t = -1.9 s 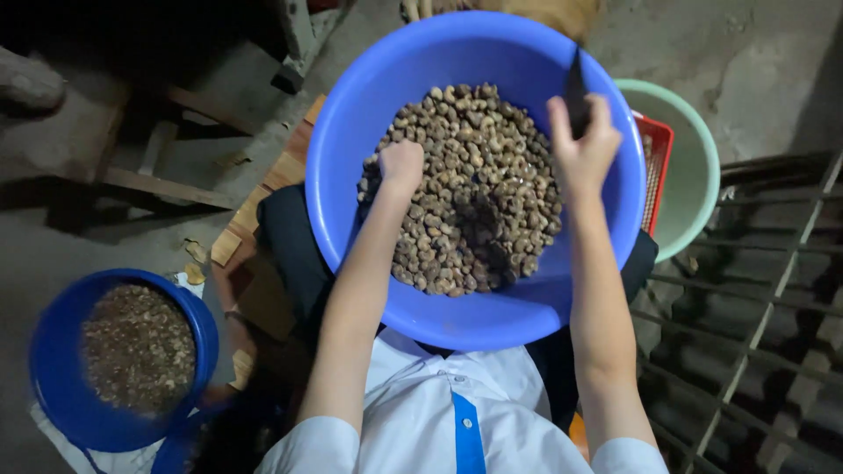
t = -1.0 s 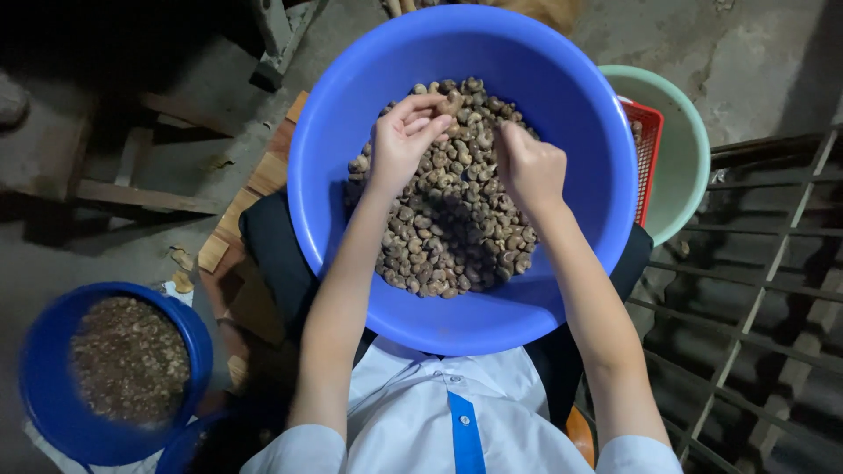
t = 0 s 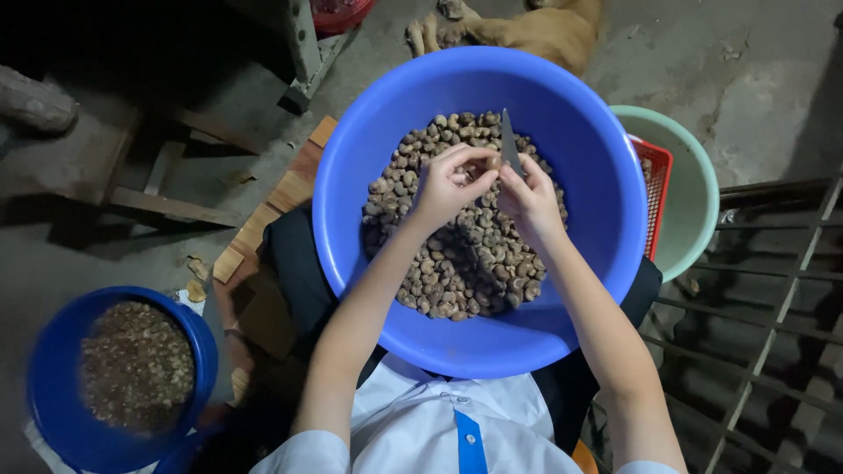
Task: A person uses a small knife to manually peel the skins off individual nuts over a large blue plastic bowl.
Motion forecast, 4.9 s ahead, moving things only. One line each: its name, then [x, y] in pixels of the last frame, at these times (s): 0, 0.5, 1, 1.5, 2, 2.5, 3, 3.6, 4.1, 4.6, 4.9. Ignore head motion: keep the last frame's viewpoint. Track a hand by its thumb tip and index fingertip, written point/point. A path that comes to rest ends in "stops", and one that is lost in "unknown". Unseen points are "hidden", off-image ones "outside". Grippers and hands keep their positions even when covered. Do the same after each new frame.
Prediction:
small dark knife: [510, 147] [523, 146] [506, 161] [546, 134] [498, 163] [505, 163] [524, 133] [518, 148] [523, 144] [516, 151] [518, 155]
brown cashew nut: [497, 163] [480, 149] [483, 161] [481, 162] [479, 163] [481, 163] [495, 169] [499, 163] [500, 151] [491, 160] [498, 162]
left hand: [495, 172]/[494, 152] [481, 158]/[488, 160] [489, 169]/[479, 165] [511, 191]/[499, 185] [486, 169]/[466, 179] [482, 167]/[481, 181] [494, 175]/[492, 168] [504, 175]/[505, 147] [495, 159]/[498, 142] [487, 172]/[493, 159] [488, 179]/[494, 159]
right hand: [503, 168]/[500, 169] [528, 157]/[518, 164] [516, 169]/[516, 173] [552, 144]/[556, 163] [514, 172]/[519, 179] [513, 173]/[519, 180] [528, 151]/[517, 163] [509, 171]/[511, 177] [516, 164]/[514, 165] [523, 163]/[525, 168] [492, 167]/[506, 160]

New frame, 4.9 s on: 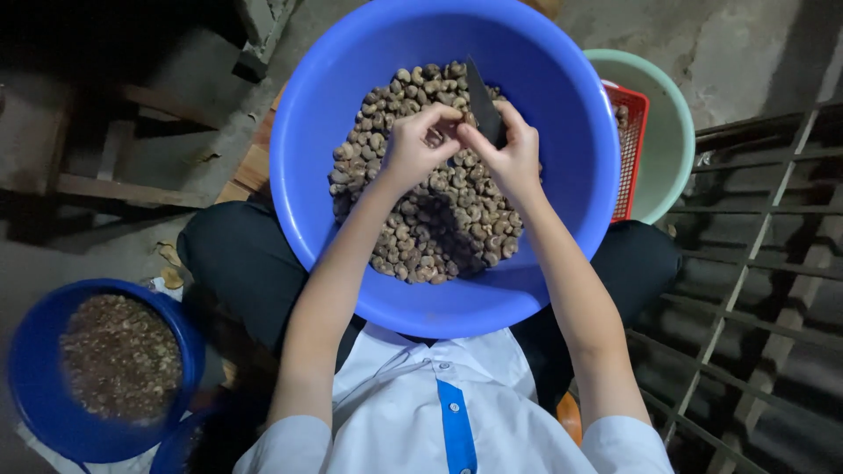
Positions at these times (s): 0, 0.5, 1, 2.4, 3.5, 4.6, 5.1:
small dark knife: [485, 109] [688, 72] [565, 95] [479, 125] [493, 103] [488, 118] [497, 104]
brown cashew nut: hidden hidden hidden [446, 113] [448, 105] [455, 109] [471, 124]
left hand: [457, 140]/[461, 116] [375, 120]/[392, 110] [407, 123]/[410, 118] [449, 124]/[447, 105] [446, 113]/[452, 100] [457, 121]/[460, 110] [469, 143]/[466, 114]
right hand: [458, 125]/[473, 117] [666, 81]/[668, 82] [554, 102]/[560, 110] [491, 133]/[492, 139] [502, 118]/[503, 129] [492, 130]/[493, 130] [470, 121]/[480, 125]

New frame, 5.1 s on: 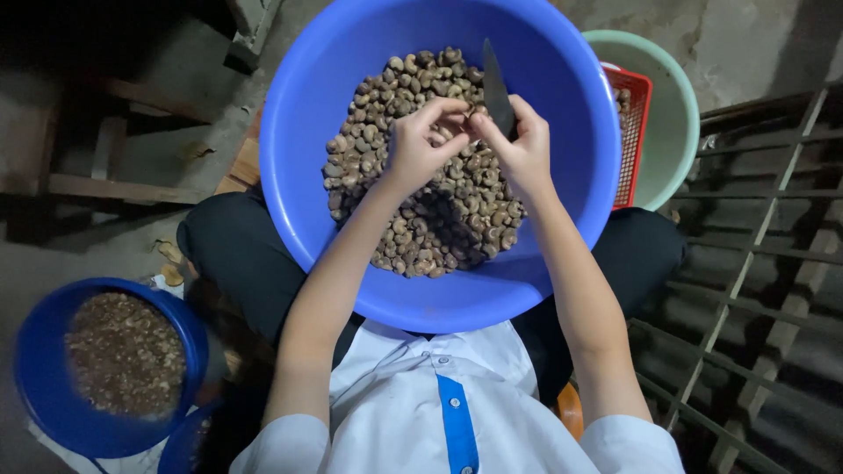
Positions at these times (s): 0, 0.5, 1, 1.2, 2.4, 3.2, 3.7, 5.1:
small dark knife: [497, 95] [724, 73] [559, 96] [541, 102] [504, 110] [512, 124] [511, 112] [502, 109]
brown cashew nut: hidden hidden hidden hidden [471, 117] [468, 124] [491, 135] [483, 138]
left hand: [469, 135]/[465, 105] [451, 115]/[447, 115] [448, 117]/[446, 124] [427, 136]/[428, 137] [464, 127]/[462, 114] [470, 139]/[460, 120] [483, 146]/[490, 134] [486, 148]/[486, 124]
right hand: [468, 114]/[479, 117] [684, 73]/[713, 85] [545, 110]/[565, 118] [534, 115]/[551, 122] [507, 123]/[505, 126] [511, 134]/[513, 130] [491, 138]/[501, 143] [497, 138]/[494, 147]

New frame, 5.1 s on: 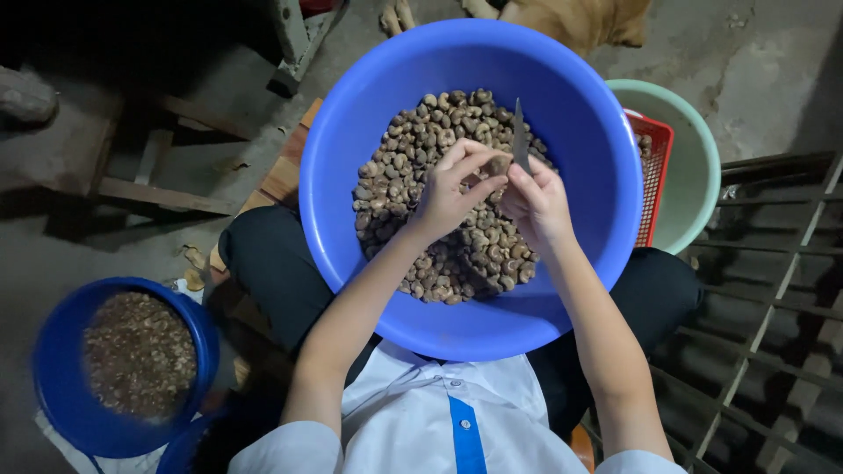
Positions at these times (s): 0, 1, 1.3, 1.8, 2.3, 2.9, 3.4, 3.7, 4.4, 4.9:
small dark knife: [520, 141] [509, 164] [520, 149] [734, 138] [601, 121] [556, 136] [538, 141] [497, 153] [506, 153] [505, 154]
brown cashew nut: [501, 166] [481, 165] [498, 176] hidden hidden hidden hidden hidden hidden hidden
brown cashew nut: hidden hidden hidden hidden hidden hidden [435, 170] [467, 142] stops
left hand: [503, 175]/[505, 154] [486, 170]/[479, 180] [498, 190]/[488, 184] [427, 139]/[424, 132] [466, 191]/[454, 177] [390, 187]/[387, 187] [434, 180]/[424, 182] [471, 156]/[469, 136] stops
right hand: [515, 167]/[510, 175] [522, 167]/[526, 178] [501, 175]/[509, 166] [692, 130]/[721, 134] [580, 134]/[591, 135] [547, 149]/[557, 154] [530, 153]/[539, 158] [510, 167]/[515, 174] [521, 166]/[521, 170] [517, 164]/[523, 179]

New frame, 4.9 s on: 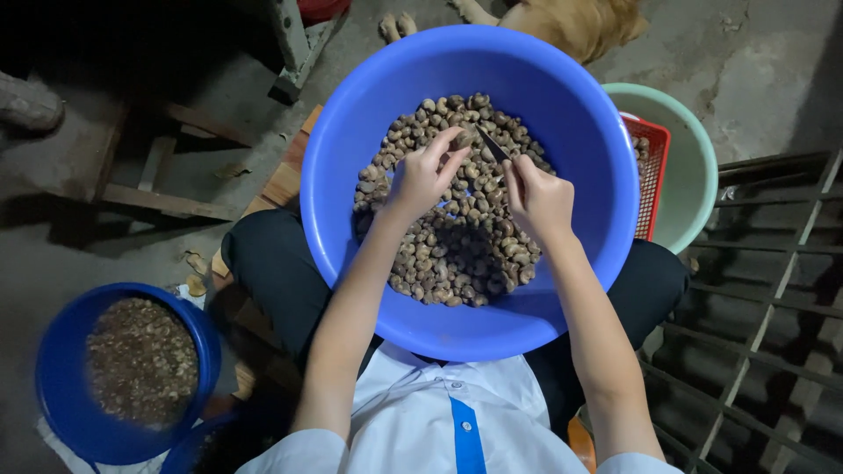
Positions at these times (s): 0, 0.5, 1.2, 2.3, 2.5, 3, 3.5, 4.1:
small dark knife: [497, 151] [507, 147] [515, 148] [517, 142] [523, 138] [513, 148] [530, 137] [741, 153]
brown cashew nut: [462, 137] [493, 165] [494, 156] [499, 175] [499, 167] [486, 153] [501, 168] hidden
left hand: [462, 150]/[460, 131] [482, 170]/[495, 154] [489, 164]/[496, 157] [495, 184]/[497, 168] [496, 177]/[494, 147] [485, 165]/[486, 168] [496, 174]/[492, 170] [446, 165]/[458, 152]
right hand: [508, 162]/[515, 176] [499, 165]/[502, 176] [496, 167]/[513, 165] [514, 156]/[519, 181] [513, 160]/[520, 178] [516, 158]/[515, 174] [513, 159]/[521, 149] [706, 141]/[734, 156]

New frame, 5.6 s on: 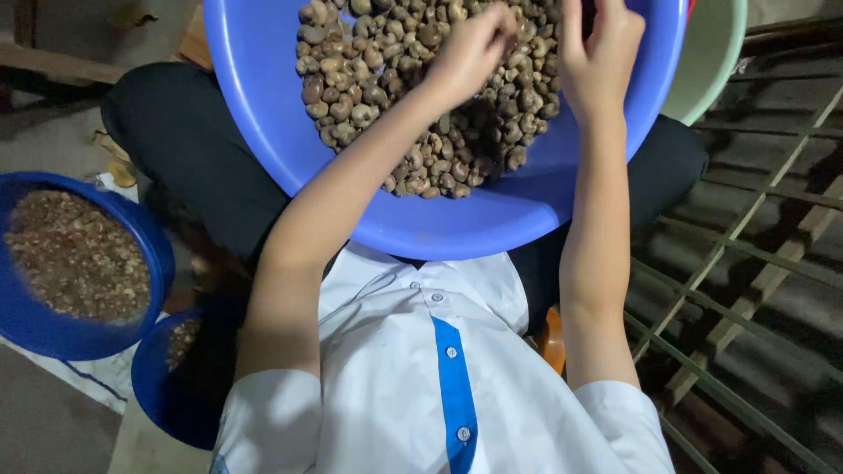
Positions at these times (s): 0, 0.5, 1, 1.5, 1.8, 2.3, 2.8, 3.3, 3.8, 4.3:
small dark knife: [587, 13] outside outside outside outside outside outside [555, 2] outside [544, 6]
brown cashew nut: hidden outside outside [514, 12] [532, 28] [538, 17] outside [517, 20] outside [510, 26]
left hand: [507, 33]/[514, 31] outside outside/[457, 3] [494, 12]/[474, 8] [526, 33]/[513, 19] [538, 42]/[534, 44] outside [502, 35]/[500, 13] [501, 17]/outside [493, 28]/[506, 8]
right hand: outside/[572, 4] [540, 4]/[543, 6] [556, 1]/[562, 12] [556, 2]/[552, 20] [553, 1]/[549, 36] [555, 3]/[553, 32] [557, 2]/[571, 35] [534, 20]/[542, 14] [551, 13]/[558, 17] [530, 21]/[532, 10]

